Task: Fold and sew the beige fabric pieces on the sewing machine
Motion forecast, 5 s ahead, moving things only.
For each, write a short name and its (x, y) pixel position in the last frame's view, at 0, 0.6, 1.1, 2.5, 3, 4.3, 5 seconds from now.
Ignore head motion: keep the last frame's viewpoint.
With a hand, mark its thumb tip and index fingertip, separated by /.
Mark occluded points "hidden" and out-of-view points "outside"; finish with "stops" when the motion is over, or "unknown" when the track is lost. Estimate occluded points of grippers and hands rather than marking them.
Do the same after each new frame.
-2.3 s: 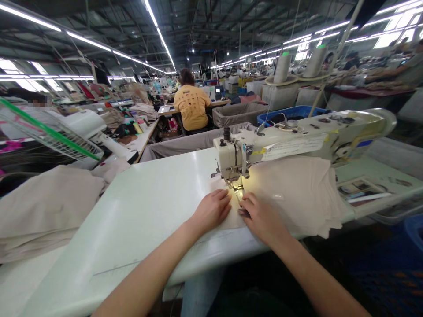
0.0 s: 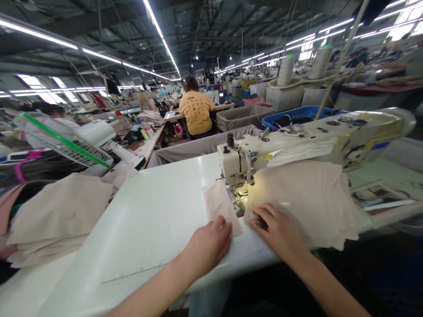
beige fabric piece: (220, 207) (211, 201) (185, 216) hidden hidden hidden hidden
beige fabric piece: hidden hidden hidden (274, 197) (234, 243) (217, 226) (215, 230)
small dark thread snips: (260, 223) (259, 222) (260, 223) (285, 227) (283, 251) (249, 223) (250, 224)
left hand: (226, 239)/(230, 233) (204, 221)/(204, 226) (177, 222)/(178, 224) (258, 211)/(267, 208) (204, 257)/(224, 244) (188, 233)/(187, 215) (189, 237)/(195, 233)
right hand: (254, 219)/(251, 214) (256, 219)/(252, 215) (255, 220)/(252, 215) (274, 223)/(275, 223) (265, 277)/(261, 240) (237, 222)/(236, 223) (236, 223)/(237, 224)

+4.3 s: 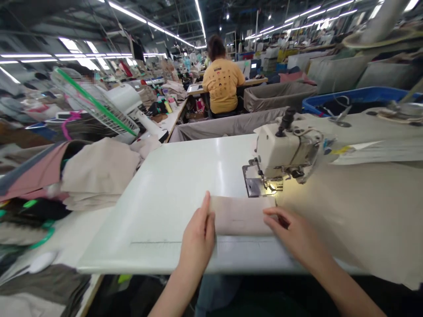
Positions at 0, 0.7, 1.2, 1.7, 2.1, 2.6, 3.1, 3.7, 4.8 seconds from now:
beige fabric piece: (242, 216) (239, 219) (238, 220) (237, 216) (237, 217) (237, 216) (246, 193) (254, 185) (256, 179)
small dark thread snips: (282, 221) (281, 222) (280, 221) (281, 216) (280, 214) (274, 213) hidden hidden hidden
left hand: (210, 217)/(210, 198) (210, 220)/(217, 216) (209, 220)/(216, 216) (212, 216)/(216, 215) (212, 215)/(215, 215) (212, 218)/(213, 214) (239, 185)/(235, 179) (257, 178)/(257, 170) (264, 207)/(267, 210)
right hand: (266, 217)/(263, 216) (265, 218)/(263, 217) (264, 217)/(263, 217) (269, 213)/(265, 214) (269, 211)/(264, 212) (267, 212)/(263, 212) (266, 213)/(266, 211) (268, 212)/(268, 212) (273, 211)/(266, 205)

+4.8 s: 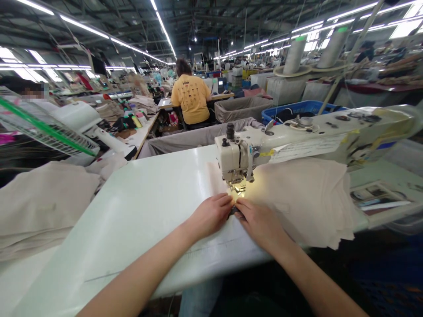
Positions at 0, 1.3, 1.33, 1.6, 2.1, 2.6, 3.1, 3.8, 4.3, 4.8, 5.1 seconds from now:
beige fabric piece: (223, 187) (214, 176) (210, 177) (205, 210) (205, 209) (204, 193) (202, 187) (201, 189) (209, 192) (210, 210) (212, 211)
small dark thread snips: hidden hidden hidden hidden hidden hidden hidden hidden hidden (250, 222) (242, 214)
left hand: (231, 211)/(235, 214) (227, 200)/(229, 193) (227, 202)/(229, 194) (235, 227)/(235, 219) (234, 224)/(238, 218) (230, 201)/(232, 201) (227, 195)/(231, 193) (227, 195)/(231, 193) (221, 207)/(224, 204) (190, 205)/(186, 204) (189, 207)/(186, 208)
right hand: (239, 213)/(235, 209) (238, 210)/(233, 205) (238, 210)/(233, 204) (241, 217)/(235, 211) (243, 218)/(237, 215) (238, 204)/(234, 203) (237, 212)/(233, 209) (237, 213)/(232, 209) (243, 219)/(238, 217) (251, 222)/(239, 217) (238, 215)/(232, 210)

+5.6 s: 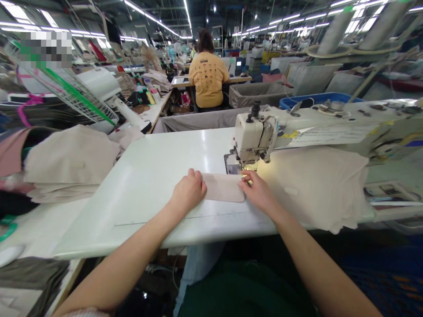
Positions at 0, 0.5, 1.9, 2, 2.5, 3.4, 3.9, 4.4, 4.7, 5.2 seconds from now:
beige fabric piece: (222, 188) (221, 188) (216, 179) (217, 180) (217, 179) (220, 176) (219, 161) (219, 161) (217, 162) (215, 172)
left hand: (202, 181)/(198, 181) (206, 181)/(197, 180) (243, 184)/(245, 179) (244, 185)/(245, 179) (244, 184)/(245, 177) (244, 195)/(245, 194) (241, 176)/(240, 180) (240, 176)/(244, 174) (240, 176)/(244, 174) (240, 180)/(241, 178)
right hand: (240, 183)/(240, 175) (239, 193)/(239, 173) (253, 196)/(246, 196) (253, 195)/(247, 196) (253, 195)/(247, 196) (253, 195)/(245, 191) (251, 184)/(243, 182) (252, 188)/(243, 183) stops

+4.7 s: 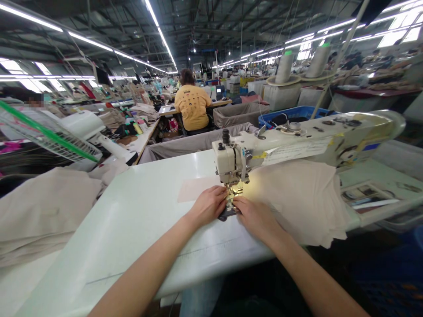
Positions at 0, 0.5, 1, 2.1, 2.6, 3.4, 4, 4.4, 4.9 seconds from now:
beige fabric piece: (202, 189) (200, 199) (234, 234) (235, 210) (235, 209) (197, 160) stops
beige fabric piece: hidden hidden hidden hidden hidden hidden (280, 199) (269, 217) (212, 238)
small dark thread snips: hidden hidden hidden (247, 220) (250, 222) (256, 229) (295, 225) (319, 241) (282, 233)
left hand: (227, 200)/(232, 196) (228, 204)/(229, 201) (231, 221)/(235, 217) (231, 223)/(235, 213) (235, 229)/(235, 212) (223, 204)/(225, 203) (247, 210)/(248, 214) (253, 228)/(259, 220) (176, 247)/(187, 242)
right hand: (241, 210)/(232, 207) (240, 212)/(233, 207) (243, 224)/(235, 218) (244, 219)/(242, 217) (246, 222)/(241, 209) (255, 228)/(252, 228) (281, 221)/(281, 218) (306, 231)/(303, 236) (241, 311)/(234, 268)

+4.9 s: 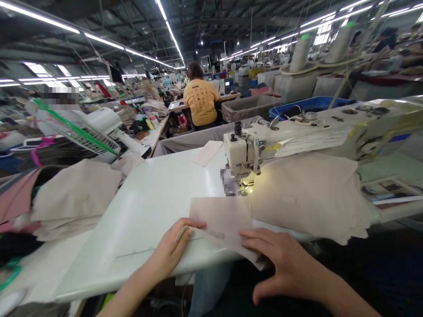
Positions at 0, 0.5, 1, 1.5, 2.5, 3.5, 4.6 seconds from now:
beige fabric piece: (223, 225) (218, 215) (218, 217) (222, 220) (224, 221) (220, 219) (230, 189)
small dark thread snips: (293, 222) (263, 216) (255, 219) (260, 219) (264, 220) (258, 213) hidden
left hand: (191, 230)/(200, 227) (193, 216)/(194, 222) (194, 218)/(195, 227) (193, 224)/(193, 230) (192, 223)/(199, 222) (194, 222)/(197, 222) (233, 182)/(233, 173)
right hand: (251, 289)/(245, 252) (246, 214)/(256, 217) (245, 216)/(245, 220) (247, 216)/(248, 218) (249, 220)/(252, 220) (248, 210)/(246, 215) (243, 210)/(241, 210)

